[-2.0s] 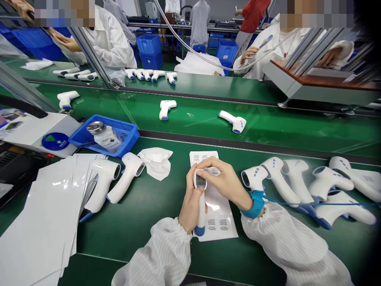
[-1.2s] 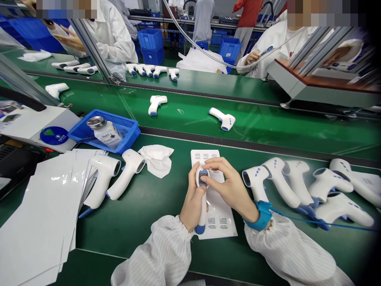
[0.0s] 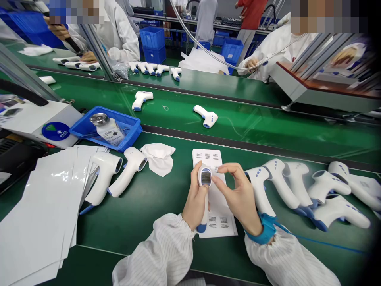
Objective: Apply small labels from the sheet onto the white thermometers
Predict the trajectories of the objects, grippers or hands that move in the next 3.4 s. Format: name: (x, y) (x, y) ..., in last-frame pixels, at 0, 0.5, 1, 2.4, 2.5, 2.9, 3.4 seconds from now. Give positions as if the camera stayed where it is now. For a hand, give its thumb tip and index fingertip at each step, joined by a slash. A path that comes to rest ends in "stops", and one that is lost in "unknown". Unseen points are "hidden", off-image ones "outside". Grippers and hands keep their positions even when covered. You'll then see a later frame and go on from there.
white and blue thermometer: (204, 195) (205, 194) (205, 195) (203, 190) (200, 185) (204, 115) (169, 109)
white and blue thermometer: (206, 116) (206, 116) (206, 116) (206, 116) (206, 116) (206, 116) (146, 97)
left hand: (206, 181)/(201, 163) (207, 181)/(202, 162) (207, 180)/(202, 162) (207, 200)/(195, 159) (206, 200)/(192, 154) (187, 171)/(183, 152) (170, 163)/(172, 155)
right hand: (217, 175)/(222, 175) (247, 177)/(238, 188) (247, 178)/(237, 190) (201, 195)/(201, 164) (198, 199)/(195, 172) (210, 133)/(217, 124) (150, 104)/(156, 101)

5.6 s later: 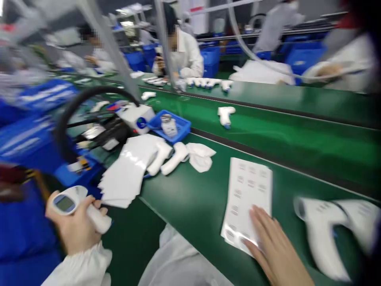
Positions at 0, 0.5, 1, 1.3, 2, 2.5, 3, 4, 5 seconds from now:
white and blue thermometer: hidden (83, 195) (170, 208) (247, 218) (251, 212) (253, 213) (258, 211) (263, 213) (272, 215)

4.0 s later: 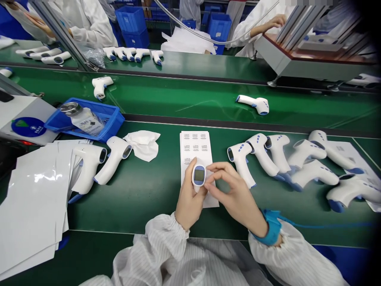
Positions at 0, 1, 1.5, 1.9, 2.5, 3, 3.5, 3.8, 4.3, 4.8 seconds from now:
white and blue thermometer: (198, 181) (201, 183) (198, 184) (196, 185) (169, 172) (161, 89) (137, 78) stops
white and blue thermometer: (254, 103) (254, 103) (254, 103) (254, 103) (254, 103) (254, 103) (186, 128) (176, 188) (186, 188) (185, 188)
left hand: (208, 180)/(197, 159) (205, 187)/(195, 159) (198, 180)/(195, 159) (198, 180)/(192, 160) (191, 182)/(176, 149) (173, 164)/(169, 150) (157, 154)/(153, 138) (193, 174)/(175, 152) (198, 179)/(184, 159) (197, 179)/(183, 160)
right hand: (208, 183)/(208, 187) (204, 169)/(203, 172) (204, 169)/(203, 172) (200, 171)/(199, 165) (192, 181)/(192, 170) (175, 104)/(181, 94) (195, 137)/(187, 121) (201, 178)/(198, 169) (202, 186)/(199, 188) (203, 187)/(199, 188)

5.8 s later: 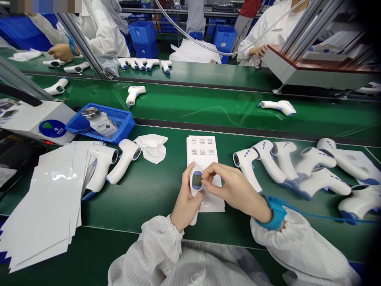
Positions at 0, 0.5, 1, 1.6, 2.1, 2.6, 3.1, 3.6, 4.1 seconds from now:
white and blue thermometer: (196, 189) (194, 189) (195, 188) (196, 189) (195, 187) (194, 187) (195, 184) (197, 178) (195, 183)
left hand: (206, 186)/(194, 163) (204, 192)/(195, 163) (204, 190)/(196, 163) (199, 183)/(194, 163) (198, 183)/(193, 163) (197, 184)/(194, 163) (194, 171)/(194, 164) (198, 175)/(196, 164) (198, 175)/(196, 164)
right hand: (206, 181)/(205, 181) (204, 172)/(199, 171) (202, 171)/(199, 169) (205, 170)/(201, 169) (204, 168)/(200, 168) (199, 170)/(203, 170) (205, 169)/(201, 172) (205, 178)/(209, 181) (205, 175)/(208, 168)

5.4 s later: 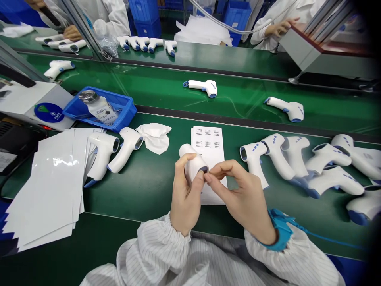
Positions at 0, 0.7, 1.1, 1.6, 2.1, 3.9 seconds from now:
white and blue thermometer: (194, 168) (198, 182) (198, 180) (188, 172) (165, 147) (146, 59)
white and blue thermometer: (202, 87) (202, 87) (202, 87) (202, 87) (202, 87) (142, 161)
left hand: (199, 168)/(195, 157) (209, 192)/(197, 151) (207, 191)/(198, 150) (204, 184)/(192, 145) (176, 140)/(167, 128) (158, 139)/(140, 126)
right hand: (207, 177)/(211, 176) (194, 182)/(195, 160) (199, 164)/(198, 156) (198, 169)/(190, 148) (174, 175)/(178, 152) unknown

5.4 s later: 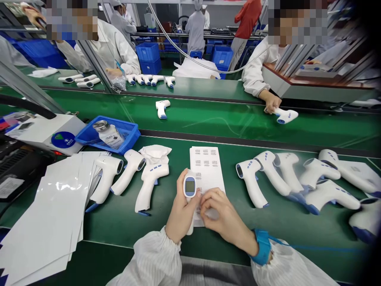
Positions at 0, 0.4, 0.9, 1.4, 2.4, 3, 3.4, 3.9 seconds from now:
white and blue thermometer: (190, 197) (201, 201) (203, 199) (202, 197) (203, 196) (201, 107) (192, 101) (192, 101)
white and blue thermometer: (286, 116) (286, 116) (286, 116) (286, 116) (286, 116) (286, 116) (255, 139) (196, 182)
left hand: (199, 188)/(188, 170) (211, 194)/(197, 173) (209, 198)/(197, 173) (208, 199)/(197, 173) (202, 195)/(195, 174) (192, 176)/(185, 161) unknown
right hand: (205, 214)/(204, 218) (208, 191)/(209, 194) (205, 182)/(206, 185) (205, 181)/(206, 184) (208, 175)/(206, 178) (203, 122)/(207, 118) unknown

